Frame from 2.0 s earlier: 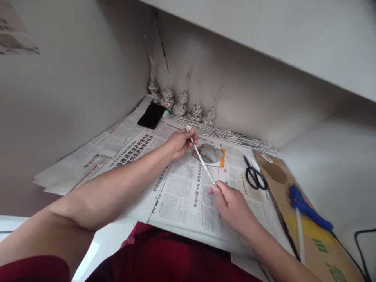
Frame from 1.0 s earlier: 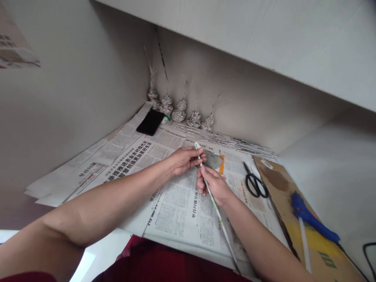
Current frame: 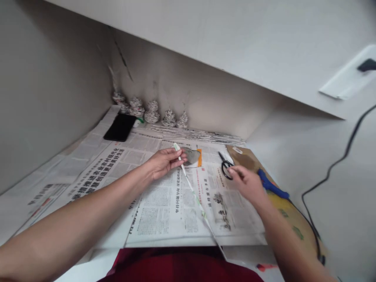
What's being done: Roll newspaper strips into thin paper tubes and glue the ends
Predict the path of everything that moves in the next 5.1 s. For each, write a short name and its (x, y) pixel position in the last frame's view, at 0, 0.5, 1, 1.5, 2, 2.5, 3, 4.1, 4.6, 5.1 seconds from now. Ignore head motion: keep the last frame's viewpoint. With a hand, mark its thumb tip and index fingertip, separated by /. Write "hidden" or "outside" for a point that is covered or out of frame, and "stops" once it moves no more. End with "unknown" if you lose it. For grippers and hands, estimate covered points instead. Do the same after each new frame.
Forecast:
thin rolled newspaper tube: (199, 204) (199, 207) (201, 209) (201, 215) (200, 216) (200, 214) (201, 213) (203, 211) (202, 204) (202, 201)
blue hot glue gun: (269, 184) (267, 184) (253, 170) (214, 183) (210, 182) (211, 184) (231, 175) (263, 184) stops
left hand: (182, 152)/(185, 151) (186, 157)/(188, 153) (189, 161)/(192, 156) (194, 167)/(196, 159) (195, 168)/(196, 160) (195, 168)/(196, 160) (194, 167)/(194, 160) (192, 164)/(193, 162) (189, 160)/(190, 159) (188, 160)/(191, 157)
right hand: (233, 171)/(229, 171) (272, 191)/(271, 181) (248, 179)/(246, 180) (216, 195)/(213, 185) (214, 191)/(214, 186) (216, 193)/(216, 187) (236, 184)/(235, 174) (256, 185)/(251, 179) (192, 177)/(189, 187) (192, 172)/(190, 184)

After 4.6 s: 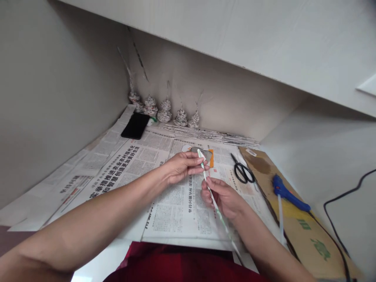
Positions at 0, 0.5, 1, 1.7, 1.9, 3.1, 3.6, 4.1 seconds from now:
thin rolled newspaper tube: (216, 206) (217, 203) (215, 203) (215, 203) (213, 200) (249, 186) (238, 150) (214, 144)
left hand: (203, 160)/(204, 159) (202, 159)/(205, 157) (202, 159)/(202, 155) (201, 157)/(203, 151) (199, 155)/(201, 146) (190, 141)/(189, 139) (192, 152)/(195, 151) (189, 145)/(191, 144)
right hand: (206, 177)/(203, 188) (206, 172)/(203, 184) (204, 171)/(200, 182) (206, 174)/(204, 187) (206, 176)/(202, 186) (243, 179)/(240, 186) (236, 148)/(236, 149) (210, 141)/(210, 142)

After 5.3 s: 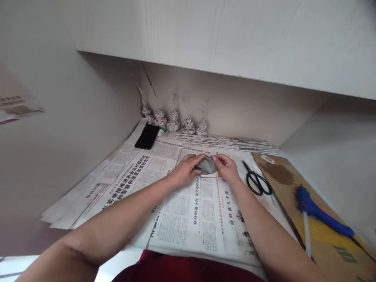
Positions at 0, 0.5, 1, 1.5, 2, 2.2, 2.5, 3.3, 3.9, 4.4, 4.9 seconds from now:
long newspaper strip: hidden hidden hidden hidden (127, 148) (149, 148) (178, 171) (198, 195) (200, 191) (150, 187) (141, 236)
left hand: (201, 171)/(206, 155) (197, 166)/(200, 165) (194, 168)/(185, 171) (112, 187)/(109, 174) (113, 165)/(113, 162) (148, 179)/(148, 175) (191, 211)/(199, 207) (184, 188)/(185, 190) (157, 181)/(155, 182) (99, 174)/(95, 177) (99, 243)/(101, 245)
right hand: (213, 158)/(211, 158) (206, 165)/(206, 164) (206, 163)/(207, 164) (208, 163)/(207, 162) (218, 155)/(216, 157) (206, 160)/(203, 169) (193, 178)/(190, 190) (191, 182)/(191, 180) (196, 169)/(195, 169) (201, 171)/(197, 165) (204, 167)/(202, 166)

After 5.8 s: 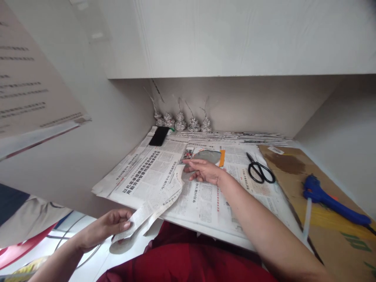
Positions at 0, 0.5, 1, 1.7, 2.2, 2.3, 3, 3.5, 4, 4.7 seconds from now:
long newspaper strip: (155, 210) (155, 208) (161, 202) (169, 194) (173, 189) (174, 190) (180, 190) stops
right hand: (189, 163)/(183, 162) (193, 156)/(188, 157) (187, 163)/(184, 161) (188, 164)/(188, 171) (189, 165)/(193, 173) (188, 167)/(192, 174) (206, 154)/(206, 158) (208, 152)/(205, 152) (211, 150)/(207, 152) (204, 152)/(205, 155)

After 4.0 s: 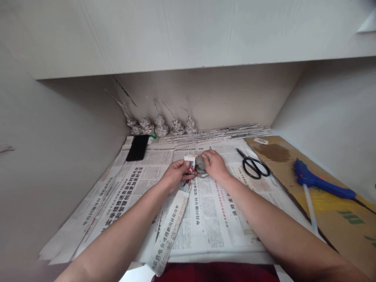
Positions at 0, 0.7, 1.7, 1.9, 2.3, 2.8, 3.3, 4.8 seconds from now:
left hand: (192, 162)/(194, 165) (191, 160)/(194, 163) (192, 160)/(193, 165) (194, 162)/(195, 166) (194, 162)/(196, 166) (194, 162)/(194, 167) (195, 164)/(195, 167) (198, 167)/(196, 169)
right hand: (203, 155)/(199, 156) (196, 157)/(197, 160) (195, 158)/(191, 160) (194, 161)/(190, 161) (195, 162)/(190, 160) (193, 163)/(190, 162) (194, 160)/(192, 162) (193, 159)/(193, 162)

